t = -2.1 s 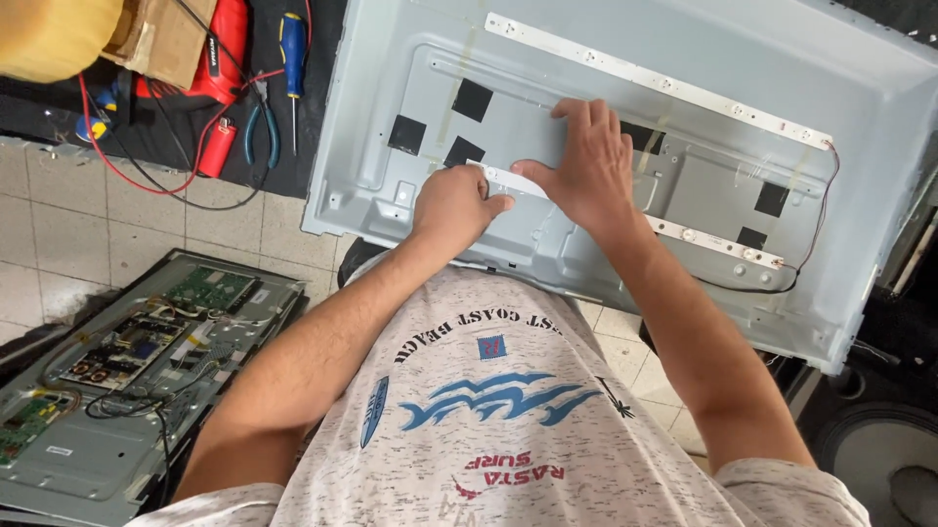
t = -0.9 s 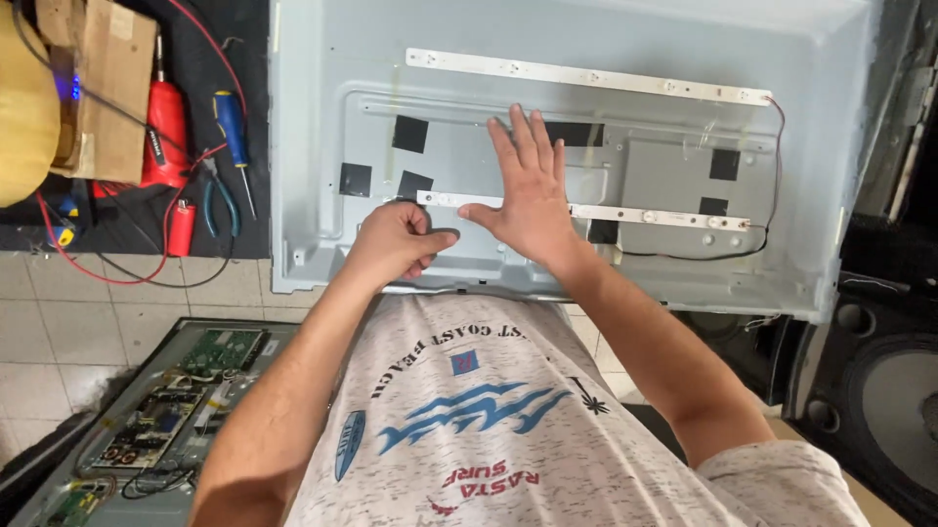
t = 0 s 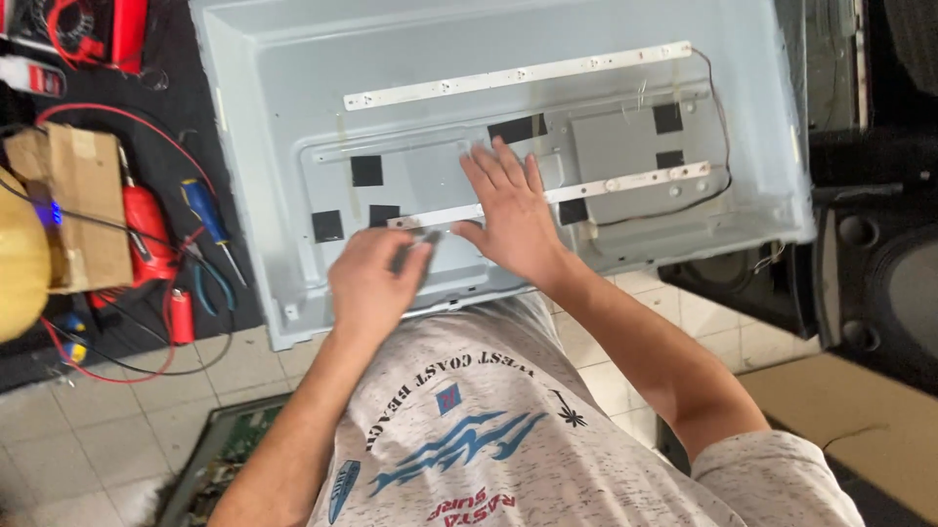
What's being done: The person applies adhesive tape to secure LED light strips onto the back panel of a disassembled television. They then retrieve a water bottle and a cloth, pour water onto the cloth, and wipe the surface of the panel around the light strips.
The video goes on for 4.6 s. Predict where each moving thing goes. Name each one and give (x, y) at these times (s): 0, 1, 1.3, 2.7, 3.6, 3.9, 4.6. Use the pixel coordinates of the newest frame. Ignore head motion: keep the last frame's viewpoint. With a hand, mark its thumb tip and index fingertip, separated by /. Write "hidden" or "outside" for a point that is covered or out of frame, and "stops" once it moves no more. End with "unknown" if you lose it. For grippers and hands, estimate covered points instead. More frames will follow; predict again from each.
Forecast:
large roll of clear tape: (19, 263) (19, 263) (19, 263) outside outside outside outside
left hand: (431, 248)/(418, 241) (473, 166)/(430, 109) (475, 136)/(418, 92) (59, 305)/outside (24, 420)/outside (41, 413)/outside (54, 415)/outside
right hand: (455, 230)/(464, 159) (520, 149)/(549, 101) (521, 122)/(536, 72) (352, 264)/(344, 240) outside outside outside

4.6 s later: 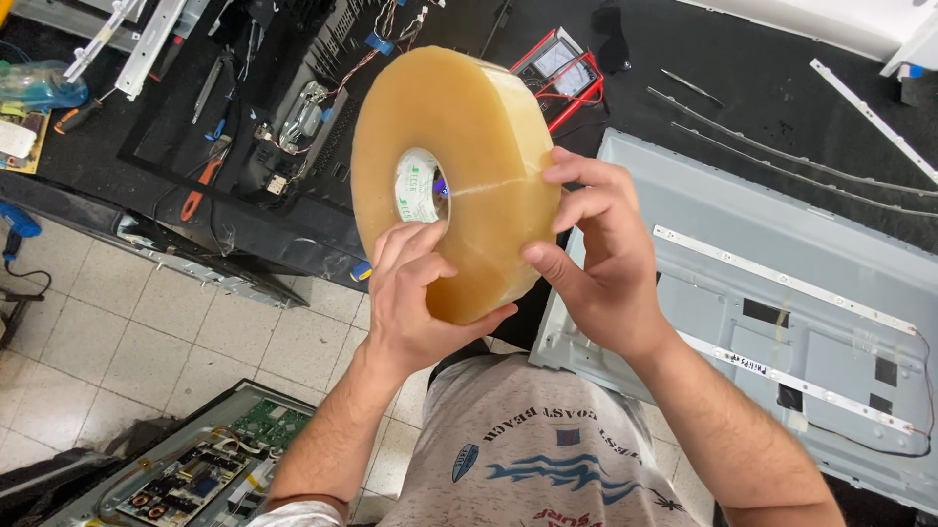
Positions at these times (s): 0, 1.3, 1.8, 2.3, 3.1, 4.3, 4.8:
large roll of clear tape: (451, 184) (483, 217) (492, 289) (474, 340) (447, 492) hidden hidden
left hand: (516, 309)/(450, 269) (542, 327)/(474, 285) (513, 402)/(445, 327) (507, 440)/(430, 375) (442, 484)/(445, 424) unknown
right hand: (531, 245)/(550, 228) (564, 262)/(578, 241) (574, 299)/(596, 285) (596, 341)/(609, 358) (530, 294)/(549, 271) unknown

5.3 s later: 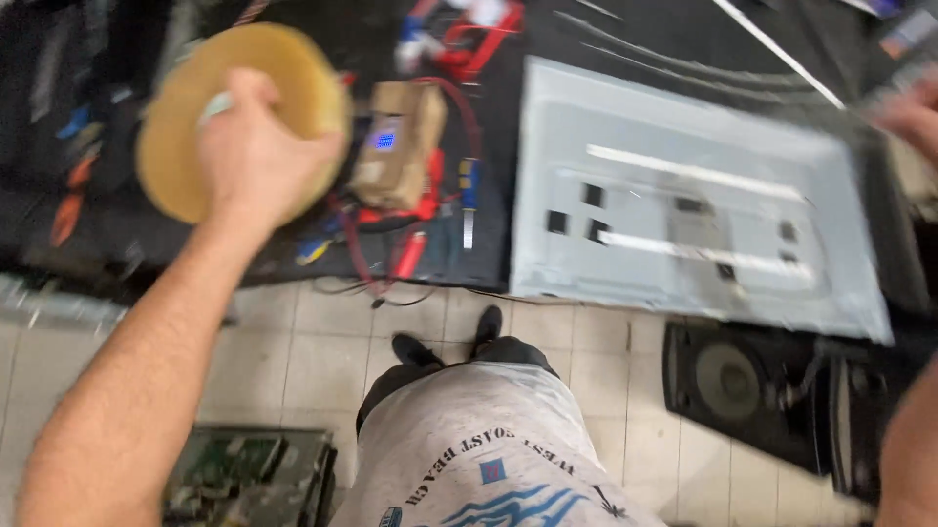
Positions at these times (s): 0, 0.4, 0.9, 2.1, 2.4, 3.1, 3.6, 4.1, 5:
large roll of clear tape: (242, 124) (254, 139) (404, 202) stops
strip of clear tape: hidden hidden hidden (670, 215) (661, 214) (655, 210) stops
left hand: (334, 137)/(268, 101) (347, 154)/(286, 121) (697, 255)/(656, 202) (702, 269)/(702, 272) (694, 267)/(695, 272) (690, 258)/(686, 262) stops
right hand: (879, 112)/(906, 104) (857, 177)/(893, 158) (823, 171)/(828, 127) (704, 160)/(684, 151) (693, 163)/(675, 149) (680, 162)/(668, 146) (668, 158)/(653, 146) (652, 162)/(674, 122) (648, 149)/(692, 100)

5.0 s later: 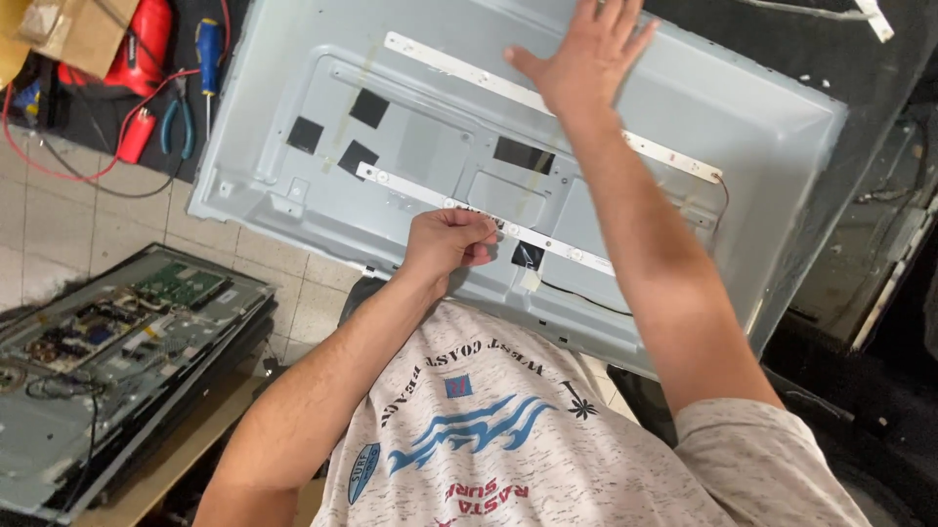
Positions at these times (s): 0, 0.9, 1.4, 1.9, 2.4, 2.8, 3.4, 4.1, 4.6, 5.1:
left hand: (491, 226)/(489, 226) (491, 224)/(488, 226) (491, 225)/(490, 226) (492, 225)/(489, 226) (498, 205)/(484, 202) (488, 162)/(487, 174) (498, 182)/(494, 164) (502, 198)/(495, 173) (409, 160)/(407, 147) (310, 226)/(310, 232)
right hand: (506, 55)/outside (542, 98)/outside (496, 108)/outside (538, 128)/(611, 17) (518, 206)/(525, 132) (516, 194)/(517, 188) (532, 119)/(545, 93) (560, 93)/(571, 73) (593, 99)/(598, 80) (585, 145)/(606, 156)

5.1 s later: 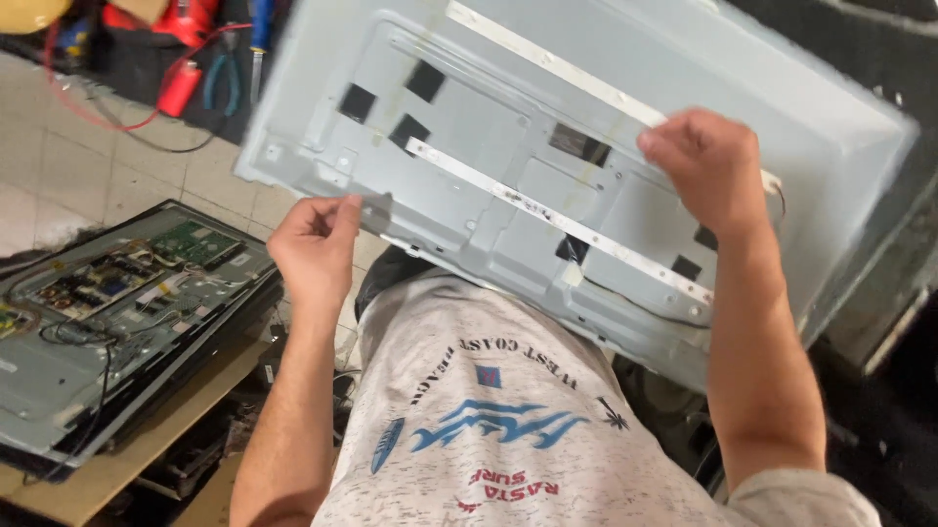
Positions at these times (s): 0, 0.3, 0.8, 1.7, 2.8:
left hand: (353, 198)/(351, 204) (293, 213)/(307, 229) (258, 288)/(271, 305) (195, 325)/(201, 338) outside
right hand: (644, 139)/(665, 153) (577, 168)/(569, 189) (245, 271)/(248, 277) outside outside

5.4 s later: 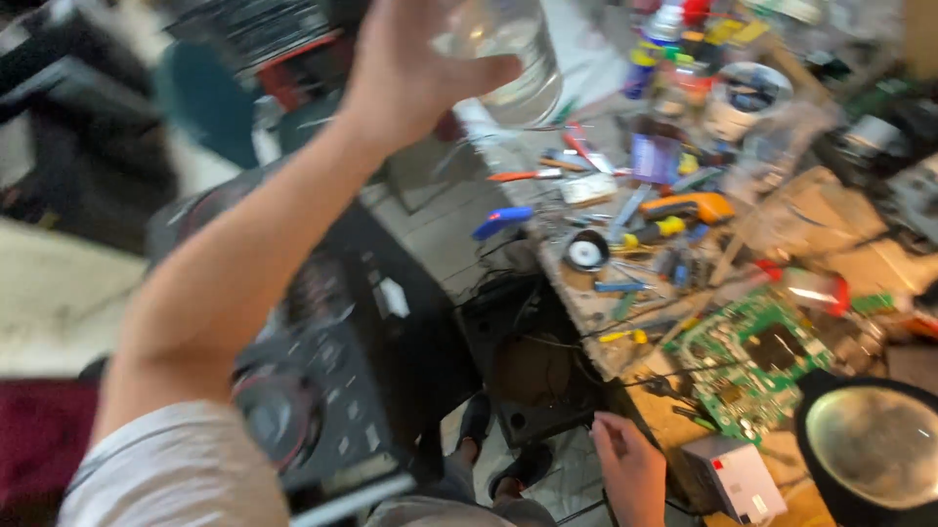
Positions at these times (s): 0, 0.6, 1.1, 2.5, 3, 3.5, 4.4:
clear plastic water bottle: (506, 59) outside outside hidden hidden outside outside
off-white cloth rag: hidden hidden hidden outside outside (177, 91) outside
left hand: (514, 62)/outside outside outside outside outside (177, 83)/(186, 87) outside

